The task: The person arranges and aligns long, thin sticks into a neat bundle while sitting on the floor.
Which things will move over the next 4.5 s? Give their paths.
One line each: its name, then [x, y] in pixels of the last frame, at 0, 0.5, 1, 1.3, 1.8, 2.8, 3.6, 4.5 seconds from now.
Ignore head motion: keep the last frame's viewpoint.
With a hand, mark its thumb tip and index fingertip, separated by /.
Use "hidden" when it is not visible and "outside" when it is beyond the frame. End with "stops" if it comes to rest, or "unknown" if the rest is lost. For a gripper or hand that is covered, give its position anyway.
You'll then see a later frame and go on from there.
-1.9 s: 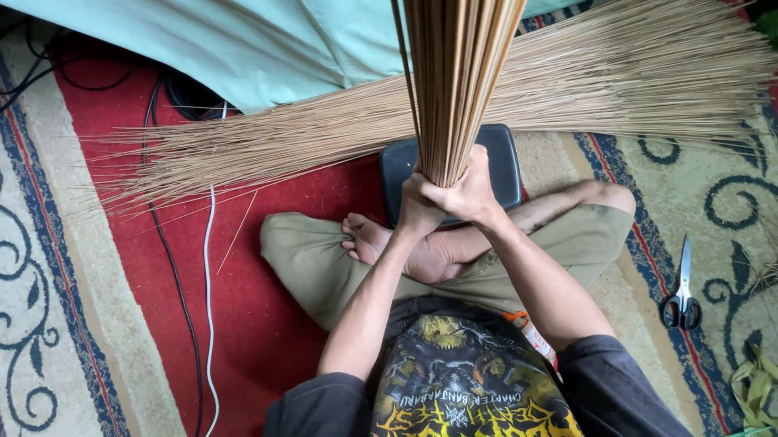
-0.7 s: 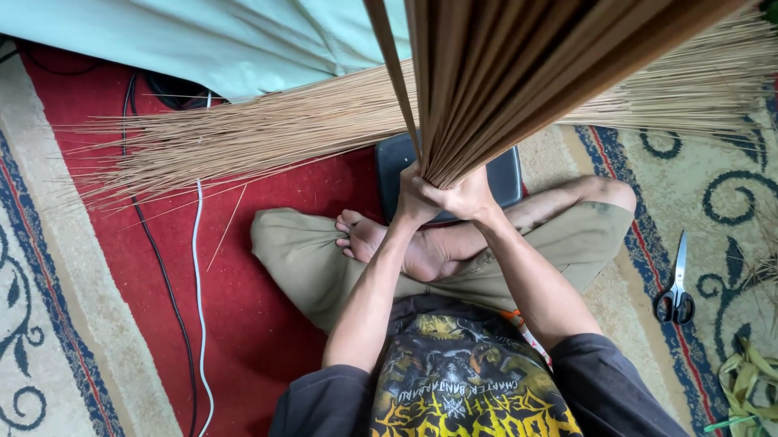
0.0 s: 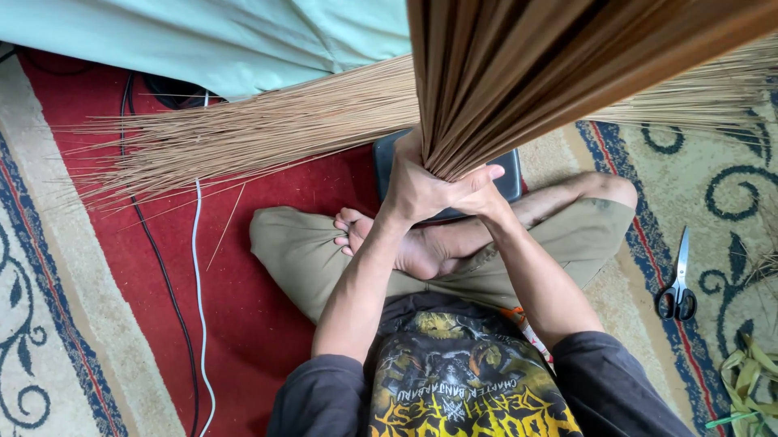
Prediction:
bundle of long thin sticks: [504, 67] [479, 69] [444, 64] [450, 67] [433, 73] [483, 66] [462, 67] [436, 67]
left hand: [492, 178]/[471, 142] [485, 177]/[471, 157] [488, 186]/[469, 160] [489, 167]/[478, 162] [496, 185]/[489, 170] [490, 158]/[468, 157] [477, 174]/[457, 163] [477, 146]/[468, 142]
right hand: [408, 179]/[427, 178] [415, 176]/[432, 175] [453, 182]/[466, 180] [463, 189]/[477, 185] [461, 196]/[474, 192] [472, 206]/[484, 199] [473, 211]/[485, 202] [473, 214]/[484, 203]

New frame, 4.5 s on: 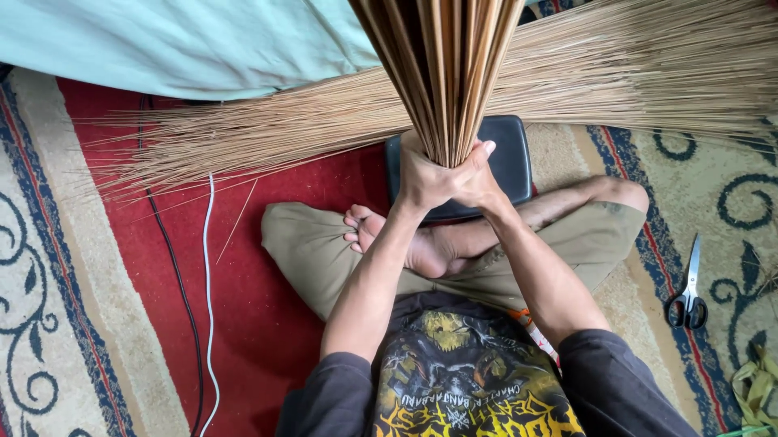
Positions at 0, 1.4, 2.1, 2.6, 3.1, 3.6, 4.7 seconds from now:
bundle of long thin sticks: [444, 67] [452, 65] [245, 120] [286, 230] [350, 247] [364, 235] [418, 230]
left hand: [483, 148]/[474, 143] [480, 146]/[467, 147] [455, 201]/[445, 188] [445, 229]/[457, 213] [433, 241]/[430, 220] [449, 233]/[449, 214] [411, 240]/[408, 231]
right hand: [479, 215]/[490, 204] [421, 194]/[434, 176] [421, 210]/[433, 192] [471, 217]/[483, 201] [505, 210]/[504, 207] [527, 208]/[523, 202] [545, 208]/[547, 203]

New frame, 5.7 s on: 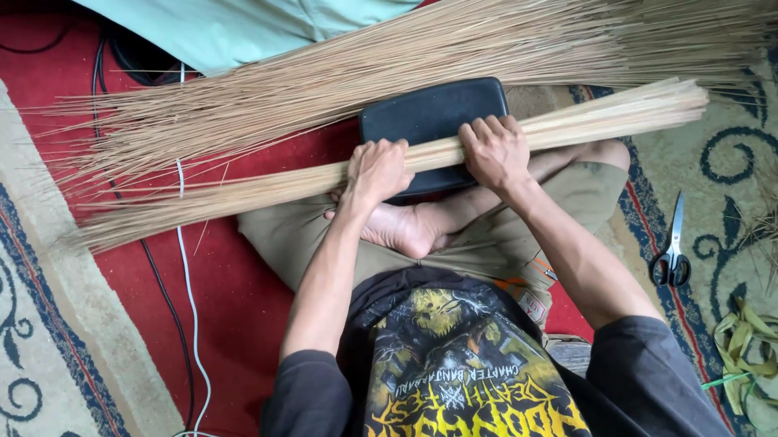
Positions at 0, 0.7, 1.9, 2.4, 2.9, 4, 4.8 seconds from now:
bundle of long thin sticks: [395, 161] [386, 258] [383, 258] [388, 257] stops
left hand: [401, 171]/[398, 158] [416, 261]/[413, 252] [417, 265]/[425, 237] [427, 280]/[437, 240] [402, 249]/[408, 244] [400, 232]/[403, 234] [400, 233]/[404, 234]
right hand: [472, 139]/[473, 140] [488, 257]/[485, 242] [453, 247]/[459, 241] [458, 238]/[464, 235] [459, 247]/[461, 240] [450, 239]/[453, 235] [445, 230]/[454, 229]

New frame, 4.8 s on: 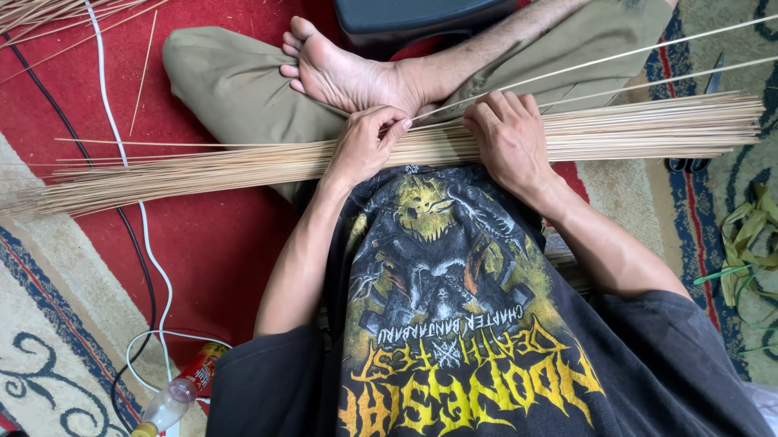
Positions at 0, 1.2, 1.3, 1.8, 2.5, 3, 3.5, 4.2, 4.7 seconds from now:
right hand: [461, 119]/[472, 118] [454, 110]/[469, 105] [454, 118]/[463, 108] [456, 133]/[465, 128] [450, 118]/[463, 117] [452, 110]/[462, 112] [446, 119]/[457, 120] stops

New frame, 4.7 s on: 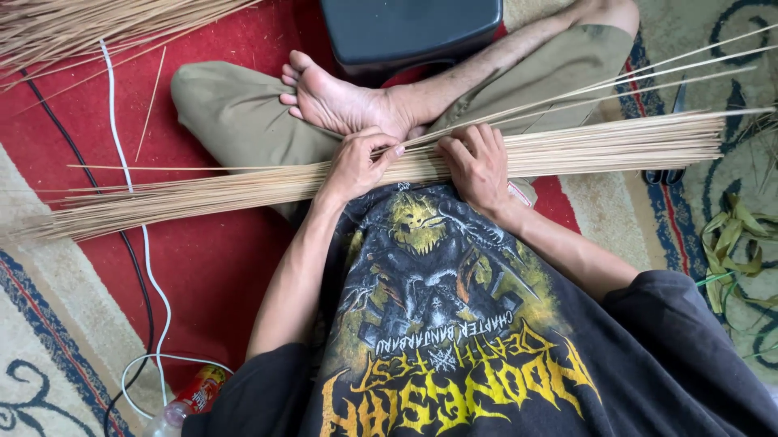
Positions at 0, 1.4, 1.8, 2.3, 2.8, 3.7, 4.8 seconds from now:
right hand: [436, 143]/[443, 143] [448, 150]/[453, 145] [454, 150]/[461, 147] [451, 141]/[461, 139] [452, 132]/[463, 133] [404, 146]/[411, 149] [462, 150]/[465, 146]

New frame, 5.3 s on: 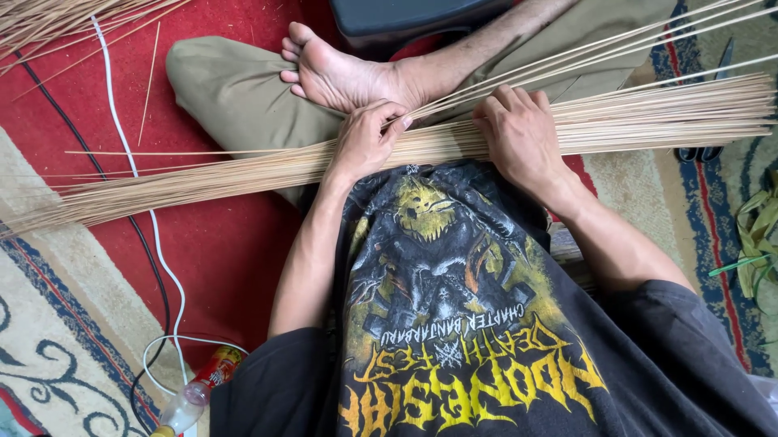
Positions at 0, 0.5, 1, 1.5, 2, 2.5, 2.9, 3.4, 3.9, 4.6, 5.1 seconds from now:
right hand: [474, 122]/[483, 119] [466, 101]/[476, 92] [467, 97]/[474, 90] [470, 120]/[476, 118] [474, 124]/[480, 123] [474, 125]/[487, 124] [477, 106]/[489, 104] [474, 98]/[487, 95] [464, 99]/[482, 95] [469, 121]/[474, 121] [465, 120]/[477, 117]

